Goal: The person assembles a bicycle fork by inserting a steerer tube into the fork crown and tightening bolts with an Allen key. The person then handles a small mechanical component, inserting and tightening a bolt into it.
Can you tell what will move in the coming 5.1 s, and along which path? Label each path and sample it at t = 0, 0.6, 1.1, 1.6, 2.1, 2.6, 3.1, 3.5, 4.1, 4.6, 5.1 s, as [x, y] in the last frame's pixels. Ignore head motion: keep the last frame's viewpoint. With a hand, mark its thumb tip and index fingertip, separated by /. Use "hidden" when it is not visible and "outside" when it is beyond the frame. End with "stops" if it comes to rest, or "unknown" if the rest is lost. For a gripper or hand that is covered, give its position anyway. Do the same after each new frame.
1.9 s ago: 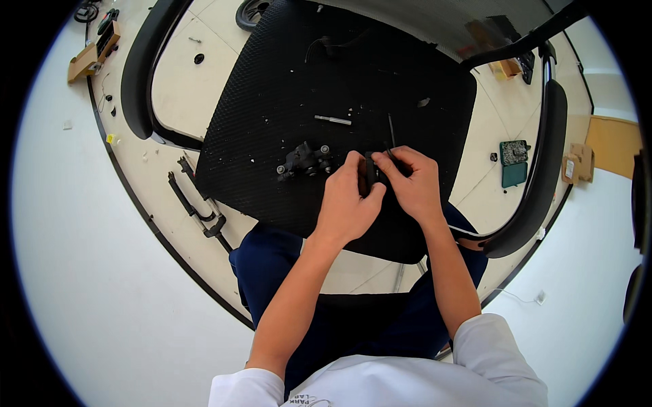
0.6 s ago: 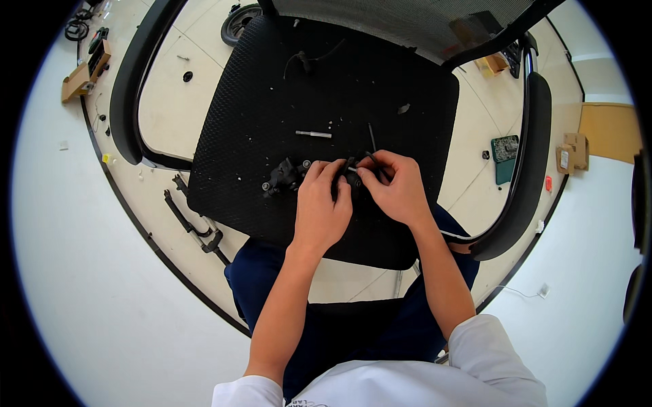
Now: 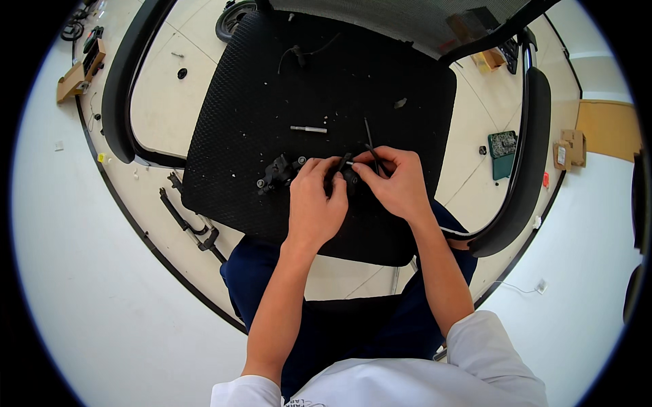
black brake caliper: [344, 175] [347, 179] [346, 177] [346, 181] [345, 185] [340, 190] [343, 194] [344, 195] [344, 191] [341, 176] [330, 164]
large black Allen key: [378, 163] [376, 164] [371, 167] hidden hidden hidden [394, 147] [387, 150] [389, 151] [409, 152] [408, 144]
left hand: [338, 174]/[339, 161] [333, 180]/[339, 163] [332, 180]/[336, 162] [326, 177]/[337, 163] [325, 181]/[337, 171] [321, 186]/[338, 178] [324, 188]/[339, 181] [325, 188]/[339, 181] [326, 180]/[344, 176] [345, 178]/[339, 158] [338, 159]/[339, 160]
right hand: [359, 168]/[360, 162] [357, 163]/[364, 168] [357, 163]/[362, 164] [367, 164]/[366, 164] [365, 170]/[365, 166] [365, 174]/[363, 168] [394, 144]/[383, 142] [385, 148]/[376, 147] [374, 161]/[371, 153] [370, 164]/[368, 160] [368, 162]/[363, 157]

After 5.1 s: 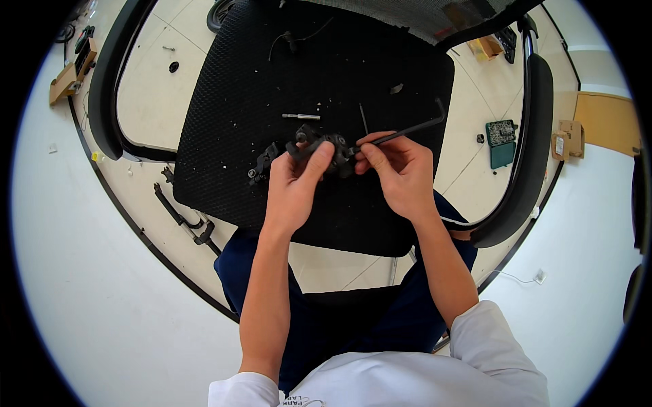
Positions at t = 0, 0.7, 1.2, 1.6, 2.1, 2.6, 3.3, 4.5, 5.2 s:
black brake caliper: [324, 152] [313, 152] [310, 156] [307, 150] [317, 149] [316, 148] [319, 148] [310, 143] [284, 138]
large black Allen key: [405, 130] [387, 135] [341, 107] stops
small silver bolt: hidden hidden hidden [341, 154] [339, 158] [338, 161] hidden [337, 157] [307, 157]
small silver bolt: [282, 3] [282, 3] [282, 3] [282, 3] [282, 3] [282, 3] [282, 3] [282, 3] [299, 7]
left hand: [332, 146]/[333, 148] [295, 129]/[333, 141] [290, 134]/[325, 135] [291, 132]/[327, 129] [308, 136]/[336, 131] [306, 136]/[338, 132] [316, 155]/[340, 135] [316, 145]/[332, 131] [280, 130]/[318, 121]
right hand: [363, 150]/[358, 145] [354, 154]/[356, 151] [339, 164]/[333, 147] [347, 160]/[345, 148] [340, 166]/[343, 153] [342, 168]/[341, 155] [341, 168]/[347, 160] [336, 159]/[345, 153] [309, 10]/[309, 6]

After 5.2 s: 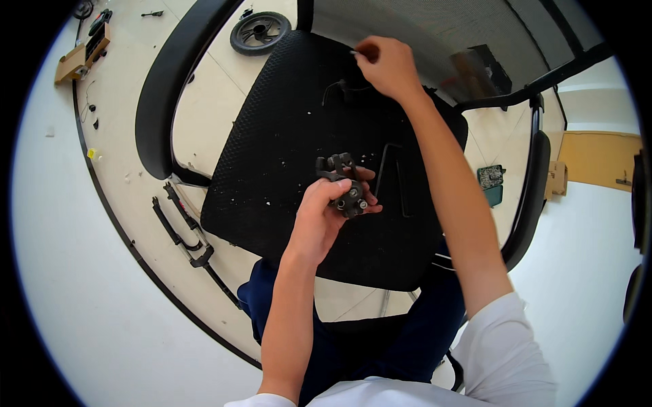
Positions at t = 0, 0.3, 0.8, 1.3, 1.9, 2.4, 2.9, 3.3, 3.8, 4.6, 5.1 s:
black brake caliper: [343, 184] [364, 187] [379, 199] [379, 206] [379, 204] [377, 202] [379, 199] stops
small silver bolt: [363, 205] [380, 207] [386, 225] [384, 228] [384, 227] [381, 226] hidden hidden hidden hidden hidden
small silver bolt: [354, 54] [412, 173] [407, 188] [405, 194] [403, 193] [400, 196] [400, 194] [398, 194] [394, 197] [402, 191] [399, 193]
left hand: [348, 179]/[370, 172] [370, 182]/[384, 179] [387, 199]/[388, 209] [388, 201]/[386, 214] [387, 203]/[385, 215] [386, 204]/[381, 216] [392, 206]/[382, 218] [389, 204]/[376, 217] [386, 202]/[379, 215] [383, 202]/[379, 208] [385, 210]/[377, 214]
right hand: [363, 59]/[361, 54] [405, 177]/[410, 167] [399, 195]/[400, 185] [399, 198]/[401, 189] [399, 198]/[402, 192] [394, 203]/[396, 195] [398, 196]/[398, 195] [395, 195]/[396, 194] [390, 199]/[389, 192] [398, 194]/[396, 185] [393, 197]/[395, 192]

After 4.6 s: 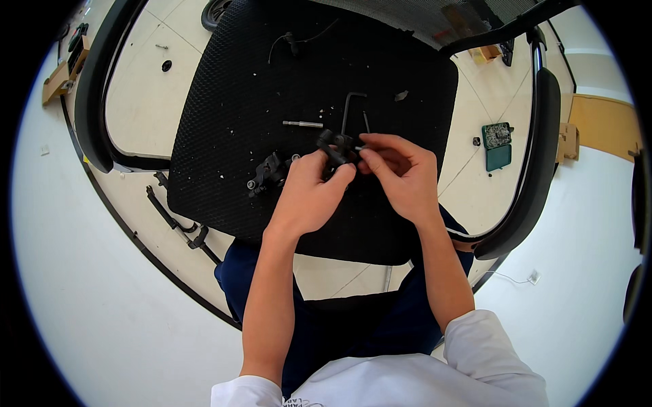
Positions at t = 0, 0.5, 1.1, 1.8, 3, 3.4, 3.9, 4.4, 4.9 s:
small silver bolt: [359, 149] [356, 151] [353, 148] hidden hidden hidden hidden hidden [342, 141]
left hand: [347, 165]/[347, 172] [351, 173]/[346, 179] [352, 166]/[350, 177] [352, 168]/[346, 183] [344, 160]/[346, 180] [345, 164]/[343, 183] [344, 163]/[343, 180] [346, 167]/[342, 184] [332, 143]/[342, 164]
right hand: [365, 154]/[363, 143] [359, 157]/[363, 151] [358, 154]/[359, 143] [360, 153]/[366, 155] [354, 152]/[360, 154] [355, 158]/[361, 159] [350, 152]/[359, 155] [349, 153]/[360, 160] [366, 131]/[375, 147]

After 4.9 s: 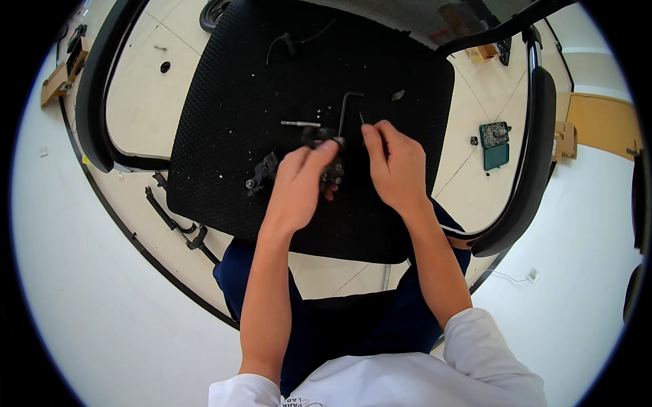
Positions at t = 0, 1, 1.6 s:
large black Allen key: [342, 114] [385, 120] [394, 144]
left hand: [329, 142]/[339, 162] [311, 134]/[339, 146] [317, 136]/[342, 156]
right hand: [364, 130]/[372, 146] [366, 123]/[364, 119] [356, 134]/[363, 144]

